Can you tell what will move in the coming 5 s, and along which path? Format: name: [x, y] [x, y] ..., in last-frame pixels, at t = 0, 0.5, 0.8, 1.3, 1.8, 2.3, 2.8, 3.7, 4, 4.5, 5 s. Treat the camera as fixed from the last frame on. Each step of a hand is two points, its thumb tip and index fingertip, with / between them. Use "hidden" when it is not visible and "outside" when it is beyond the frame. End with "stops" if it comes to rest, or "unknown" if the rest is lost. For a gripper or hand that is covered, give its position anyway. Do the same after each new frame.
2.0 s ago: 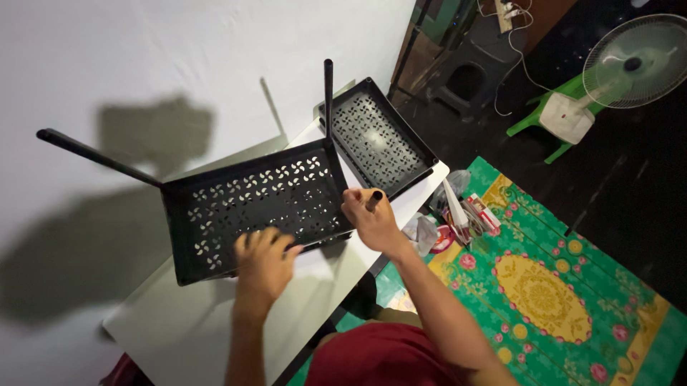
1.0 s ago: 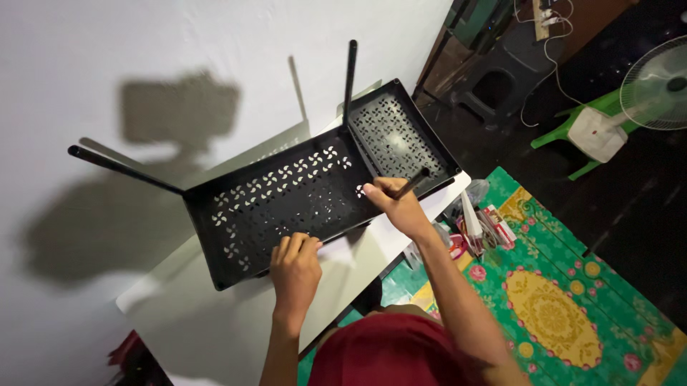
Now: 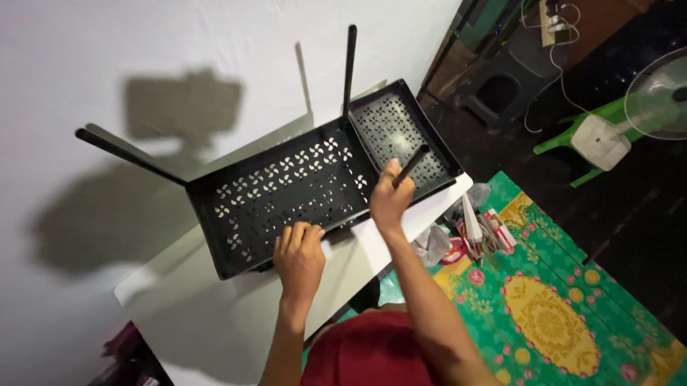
black plastic rack with perforated shelves: [283, 197] [286, 198] [283, 197] [292, 198] [288, 197] [289, 196] [286, 190] [286, 188] [291, 193] [283, 194] [267, 197]
black rack pole: [403, 175] [408, 167] [408, 171] [410, 173] [410, 178] [414, 182] [278, 164] stops
left hand: [322, 230]/[319, 231] [323, 231]/[320, 233] [322, 229]/[319, 233] [328, 233]/[323, 234] [327, 231]/[321, 232] [326, 232]/[321, 233] [327, 223]/[323, 223] [270, 291]/[249, 277] [267, 285]/[244, 271] [276, 288]/[262, 281] [287, 287]/[276, 277]
right hand: [391, 161]/[383, 187] [384, 160]/[394, 184] [406, 146]/[391, 176] [391, 162]/[402, 187] [388, 155]/[394, 182] [409, 149]/[397, 181] [390, 194]/[400, 195] [304, 232]/[293, 222] [306, 237]/[297, 226] [351, 276]/[363, 275] [304, 258]/[312, 275]

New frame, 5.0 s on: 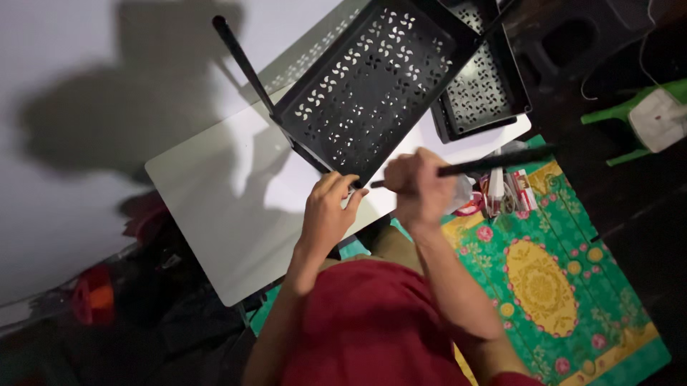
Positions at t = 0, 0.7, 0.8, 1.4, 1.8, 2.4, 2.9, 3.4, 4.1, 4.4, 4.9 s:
black rack pole: [462, 168] [373, 173] [366, 181] [369, 184] [367, 184] [369, 182] [369, 179] [361, 181] stops
left hand: [365, 191]/[356, 178] [354, 190]/[347, 188] [352, 193]/[346, 190] [356, 195]/[356, 183] [352, 197]/[352, 183] [360, 192]/[354, 180] [350, 189]/[355, 182] [355, 188]/[353, 177] [351, 191]/[356, 167] [351, 187]/[352, 181] [352, 186]/[350, 177]
right hand: [429, 157]/[421, 180] [347, 165]/[347, 189] [346, 165]/[349, 190] [359, 176]/[367, 194] [353, 163]/[355, 183] [365, 187]/[363, 181] [350, 185]/[362, 173] [360, 186]/[356, 179] [353, 186]/[366, 181] [350, 190]/[357, 170] [349, 181]/[366, 178]

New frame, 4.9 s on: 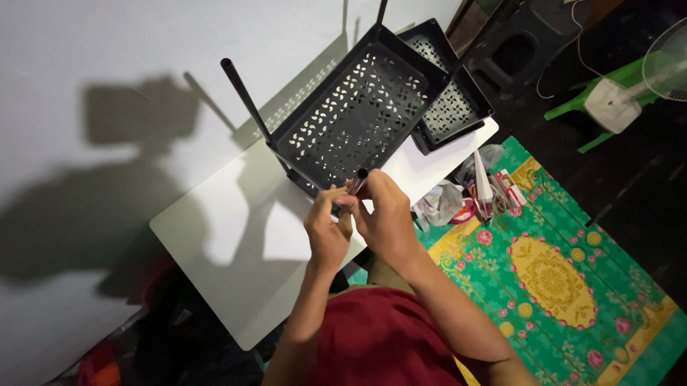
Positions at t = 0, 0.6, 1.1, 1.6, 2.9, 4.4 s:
black plastic rack with perforated shelves: [354, 115] [356, 116] [358, 116] [373, 113] [411, 111] [408, 129]
black rack pole: [474, 38] [474, 38] [474, 38] [474, 38] [536, 78] [505, 94]
black rack pole: [353, 189] [353, 189] [345, 190] [334, 194] [286, 222] [310, 239]
left hand: [349, 200]/[345, 193] [350, 199]/[346, 191] [346, 203]/[342, 200] [344, 208]/[336, 204] [332, 207]/[294, 205] [330, 212]/[308, 227]
right hand: [345, 192]/[359, 186] [346, 198]/[349, 181] [342, 200]/[352, 190] [343, 211]/[339, 184] [475, 122]/[478, 116] [476, 120]/[478, 118]

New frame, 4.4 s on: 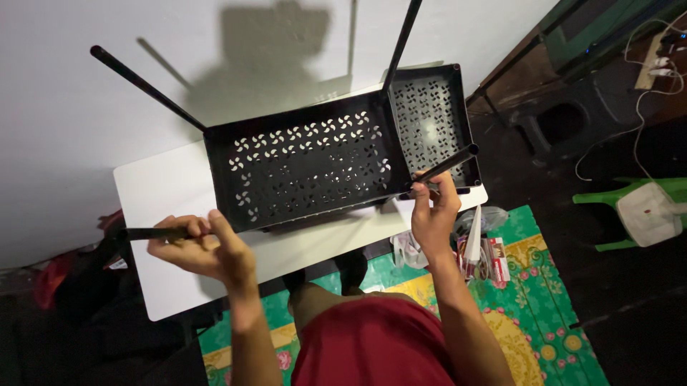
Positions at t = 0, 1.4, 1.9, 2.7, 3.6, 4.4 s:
black plastic rack with perforated shelves: [306, 163] [309, 156] [290, 154] [195, 208] [195, 208] hidden
black rack pole: [172, 233] [174, 219] [176, 210] [179, 211] [168, 223] hidden
black perforated plastic tray: [429, 129] [445, 116] [557, 58] [349, 84] [374, 96] [290, 115]
left hand: [212, 213]/[176, 220] [219, 203]/[207, 205] [214, 204]/[208, 193] [200, 219]/[196, 198] [134, 217]/[192, 210] [177, 226]/[118, 200]
right hand: [418, 181]/[421, 179] [430, 171]/[431, 165] [543, 171]/[558, 172] [464, 158]/[470, 153] [493, 182]/[500, 163] [432, 166]/[495, 116]

